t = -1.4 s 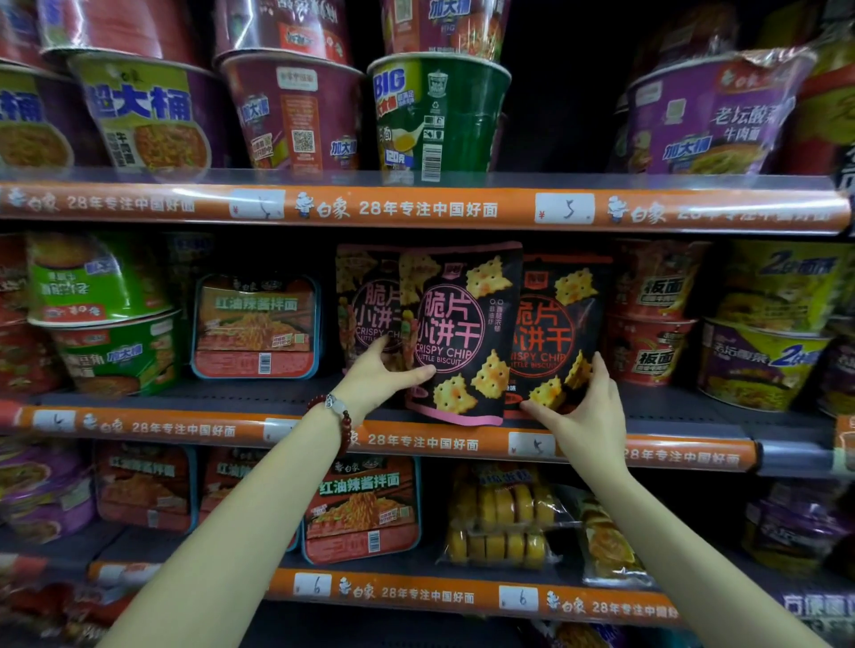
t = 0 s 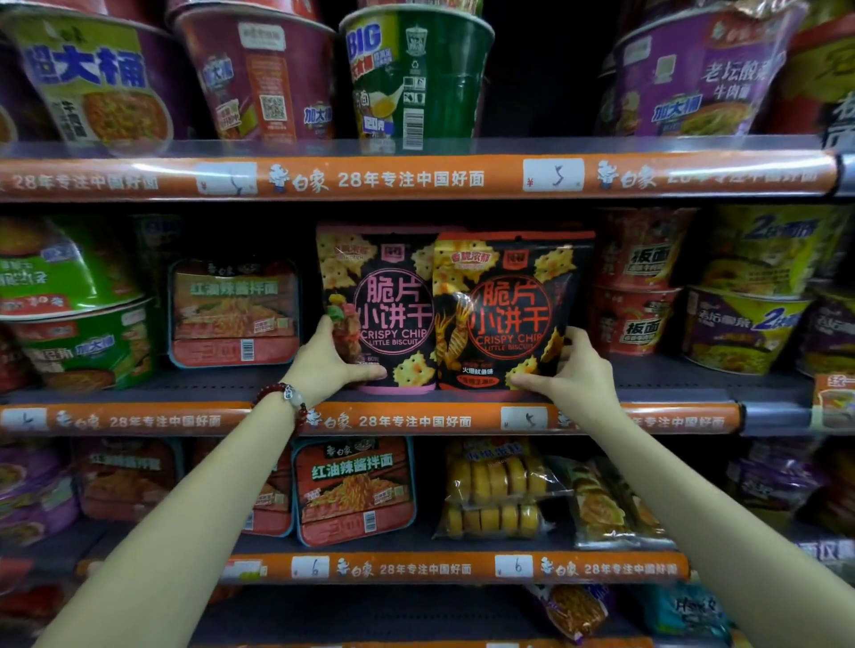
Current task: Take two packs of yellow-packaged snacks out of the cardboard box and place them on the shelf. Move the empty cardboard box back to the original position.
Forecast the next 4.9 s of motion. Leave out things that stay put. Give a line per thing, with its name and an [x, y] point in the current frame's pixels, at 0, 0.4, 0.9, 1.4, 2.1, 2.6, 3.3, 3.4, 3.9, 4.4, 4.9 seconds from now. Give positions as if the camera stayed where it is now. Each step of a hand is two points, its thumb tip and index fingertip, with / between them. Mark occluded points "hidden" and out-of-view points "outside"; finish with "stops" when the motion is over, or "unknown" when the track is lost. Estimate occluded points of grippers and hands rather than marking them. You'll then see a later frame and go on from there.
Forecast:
left hand: [391, 370]/[335, 313] [379, 374]/[332, 335] [416, 382]/[399, 378] [762, 474]/[739, 469] outside outside outside outside outside outside outside
right hand: [509, 374]/[557, 331] [510, 375]/[561, 332] [551, 397]/[574, 372] [846, 518]/outside outside outside outside outside outside outside unknown

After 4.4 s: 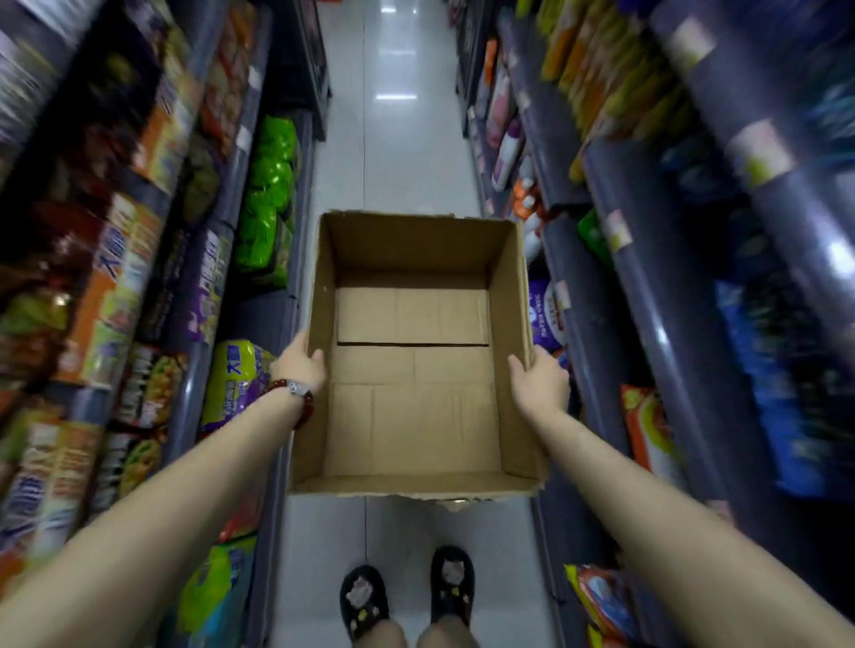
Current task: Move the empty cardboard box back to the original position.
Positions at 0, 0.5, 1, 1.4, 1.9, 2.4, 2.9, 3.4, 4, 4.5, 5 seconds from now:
open brown cardboard box: [417, 357] [449, 341] [574, 637] outside outside outside hidden hidden hidden hidden hidden
left hand: [319, 351]/[312, 330] [325, 276]/[329, 254] [437, 419]/[477, 390] [538, 602]/[602, 558] outside outside unknown
right hand: [514, 354]/[526, 350] [609, 390]/[619, 393] outside outside outside outside unknown

